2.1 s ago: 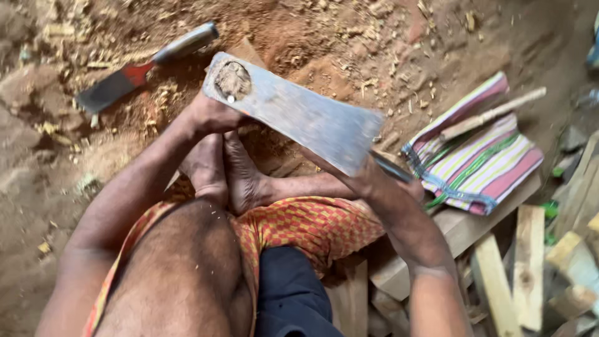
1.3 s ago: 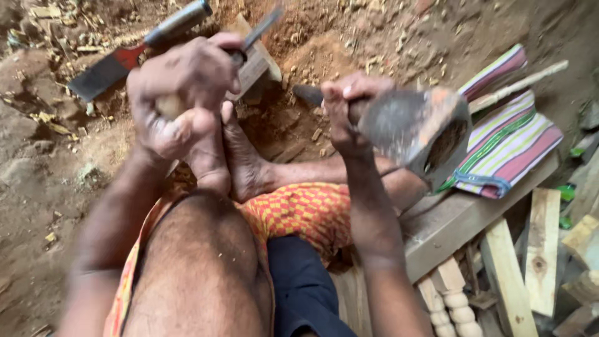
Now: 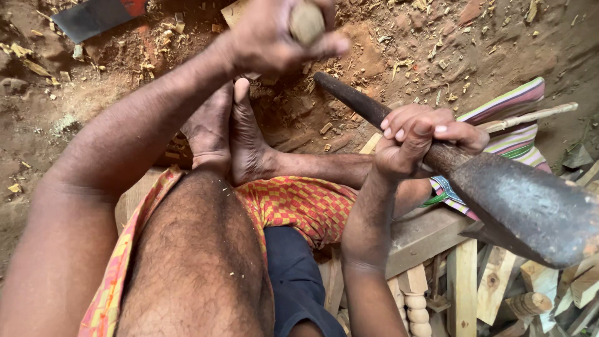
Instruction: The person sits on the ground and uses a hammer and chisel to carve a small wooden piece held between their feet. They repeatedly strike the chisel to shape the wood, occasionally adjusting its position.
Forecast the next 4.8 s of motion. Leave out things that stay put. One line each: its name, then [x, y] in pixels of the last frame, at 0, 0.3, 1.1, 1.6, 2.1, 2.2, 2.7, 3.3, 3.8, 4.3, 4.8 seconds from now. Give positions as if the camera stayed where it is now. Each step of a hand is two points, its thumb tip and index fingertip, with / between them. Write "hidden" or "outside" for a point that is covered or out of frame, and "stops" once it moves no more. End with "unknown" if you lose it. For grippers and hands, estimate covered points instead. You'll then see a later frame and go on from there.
adze hammer with iron head and dark wooden handle: [482, 178] [477, 171] [440, 109] [374, 65] [448, 171] [453, 171] [450, 202] [461, 200] [476, 190] [491, 172] [441, 127]
narrow chisel with wooden handle: [299, 30] [305, 19] [301, 53] [259, 69] [323, 8] outside [190, 30] [272, 21] [285, 3] [296, 53] [272, 36]
left hand: [348, 52]/[314, 47] [345, 39]/[319, 37] [330, 73]/[307, 64] [295, 74]/[296, 59] [342, 13]/[326, 13] [347, 6]/[338, 8] [241, 43]/[231, 25] [295, 53]/[275, 15] [333, 21]/[306, 15] [334, 62]/[308, 52] [313, 64]/[293, 53]
right hand: [425, 125]/[444, 130] [414, 127]/[436, 124] [369, 132]/[404, 106] [336, 116]/[359, 99] [394, 117]/[415, 114] [398, 121]/[417, 119] [403, 144]/[419, 142] [411, 142]/[427, 142] [423, 132]/[439, 135] [421, 121]/[458, 115] [353, 133]/[380, 100]

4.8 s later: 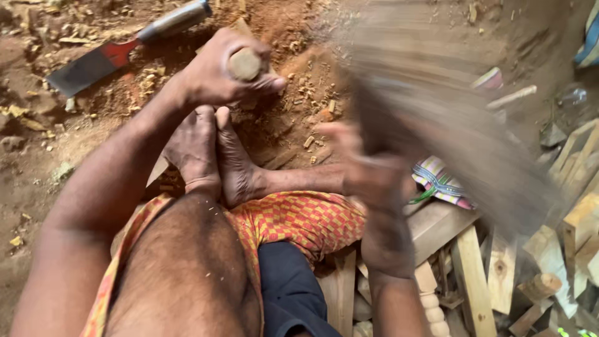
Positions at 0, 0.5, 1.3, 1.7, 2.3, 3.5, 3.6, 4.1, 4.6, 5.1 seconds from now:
adze hammer with iron head and dark wooden handle: [402, 122] [393, 87] [429, 195] [464, 135] [311, 60] [397, 207] [397, 208] [315, 70] [349, 49] [413, 143]
narrow chisel with wooden handle: [244, 66] [239, 94] [258, 43] [256, 66] hidden [271, 36] [274, 46] [281, 55] [287, 63] [311, 39]
left hand: [284, 85]/[265, 78] [295, 85]/[272, 90] [295, 56]/[268, 52] [284, 72]/[273, 70] [288, 78]/[278, 79] [302, 54]/[278, 51] [302, 64]/[278, 61] [293, 74]/[294, 51] [296, 79]/[292, 69] [324, 30]/[316, 36]
right hand: [326, 139]/[347, 107] [332, 121]/[339, 124] [379, 154]/[391, 147] [371, 114]/[393, 98] [312, 100]/[329, 74] [354, 166]/[366, 153] [356, 163]/[366, 151] [324, 114]/[333, 90] [323, 97]/[348, 73] [356, 113]/[368, 108]

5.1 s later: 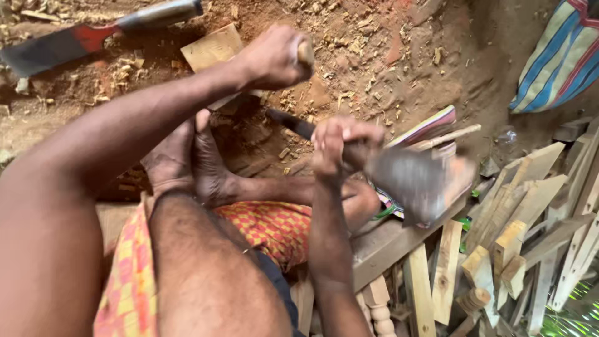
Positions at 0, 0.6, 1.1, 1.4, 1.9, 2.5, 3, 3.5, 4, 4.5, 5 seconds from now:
adze hammer with iron head and dark wooden handle: [386, 167] [391, 192] [397, 202] [460, 190] [466, 147] [387, 120] [388, 181] [392, 218] stops
narrow chisel with wooden handle: [298, 56] [270, 51] [276, 59] [265, 77] [278, 77] [280, 71] [278, 51] [282, 58] [281, 56] [302, 59] [304, 54]
left hand: [311, 50]/[302, 54] [303, 72]/[274, 67] [307, 80]/[277, 66] [289, 93]/[273, 87] [288, 91]/[284, 86] [283, 78]/[266, 91] [294, 43]/[287, 60] [310, 84]/[282, 74] [310, 74]/[284, 67] [321, 67]/[305, 67] [326, 71]/[314, 63]
right hand: [337, 132]/[348, 130] [345, 152]/[358, 151] [350, 164]/[358, 159] [391, 144]/[418, 135] [364, 145]/[377, 126] [332, 142]/[339, 139] [343, 141]/[355, 137] [357, 173]/[366, 169] stops

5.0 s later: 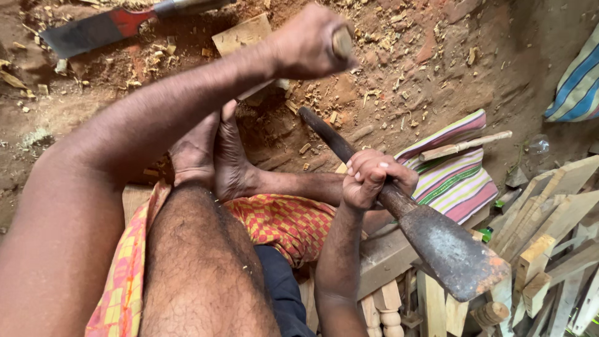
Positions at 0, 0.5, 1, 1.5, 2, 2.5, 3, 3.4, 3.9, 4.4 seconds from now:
adze hammer with iron head and dark wooden handle: [418, 221] [424, 210] [358, 71] [570, 137] [501, 109] [465, 110] [428, 182] [431, 190] [435, 200] [440, 197]
narrow chisel with wooden handle: [334, 47] [331, 56] [319, 56] [330, 56] [318, 58] [324, 24] [296, 44] [304, 45] [313, 48] [331, 68]
left hand: [356, 65]/[344, 57] [347, 72]/[334, 62] [340, 74]/[341, 60] [335, 68]/[331, 66] [331, 74]/[324, 66] [328, 25]/[317, 45] [341, 67]/[318, 49] [341, 72]/[314, 60] [347, 67]/[316, 52] [355, 81]/[341, 69]
right hand: [380, 174]/[389, 168] [384, 170]/[395, 159] [333, 126]/[353, 116] [443, 111]/[458, 110] [394, 122]/[407, 125] [375, 136]/[394, 129] [377, 145]/[391, 147] [382, 148]/[393, 150] [391, 157]/[397, 155] [393, 154]/[401, 151]

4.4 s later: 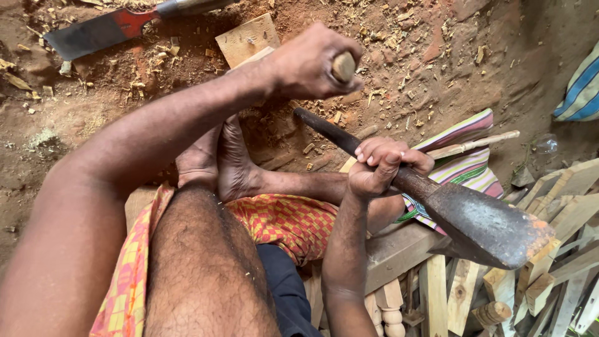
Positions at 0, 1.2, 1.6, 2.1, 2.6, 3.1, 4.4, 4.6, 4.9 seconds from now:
adze hammer with iron head and dark wooden handle: [445, 202] [437, 184] [438, 98] [523, 185] [524, 202] [435, 118] [415, 228] [405, 213] [402, 186]
narrow chisel with wooden handle: [336, 68] [328, 49] [323, 61] [329, 59] [307, 67] [286, 88] [177, 50] [186, 53] [200, 58]
left hand: [359, 82]/[346, 70] [352, 71]/[334, 58] [341, 81]/[334, 66] [337, 78]/[331, 66] [315, 87]/[305, 81] [319, 96]/[312, 84] [234, 65]/[221, 52] [240, 56]/[227, 43] [242, 68]/[235, 60]
right hand: [397, 157]/[405, 154] [382, 146]/[396, 143] [376, 131]/[390, 120] [540, 146]/[538, 166] [459, 167]/[478, 162] [368, 153]/[380, 152] [372, 180]/[383, 178] [371, 164]/[385, 166] [368, 151]/[380, 150]

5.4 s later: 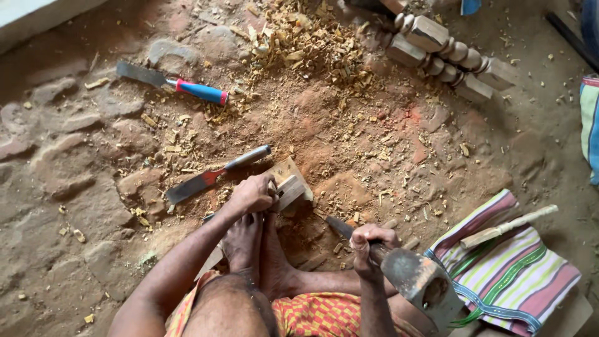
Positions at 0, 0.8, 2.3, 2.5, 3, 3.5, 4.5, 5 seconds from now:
adze hammer with iron head and dark wooden handle: [398, 267] [406, 235] [415, 237] [417, 241] [412, 237] [408, 244] [453, 260] [452, 258]
narrow chisel with wooden handle: [248, 198] [252, 193] [242, 198] [244, 197] [246, 196] [241, 193] [276, 164] [286, 175]
left hand: [273, 199]/[273, 184] [277, 193]/[277, 178] [274, 195]/[268, 186] [273, 196]/[267, 186] [273, 196]/[266, 185] [272, 195]/[260, 195] [307, 169]/[296, 162] [314, 179]/[299, 181]
right hand: [356, 235]/[370, 234] [369, 215]/[381, 214] [374, 216]/[385, 215] [375, 219]/[387, 219] [371, 217]/[384, 218] [370, 219]/[383, 221] [399, 229]/[413, 229] [396, 227]/[411, 227]

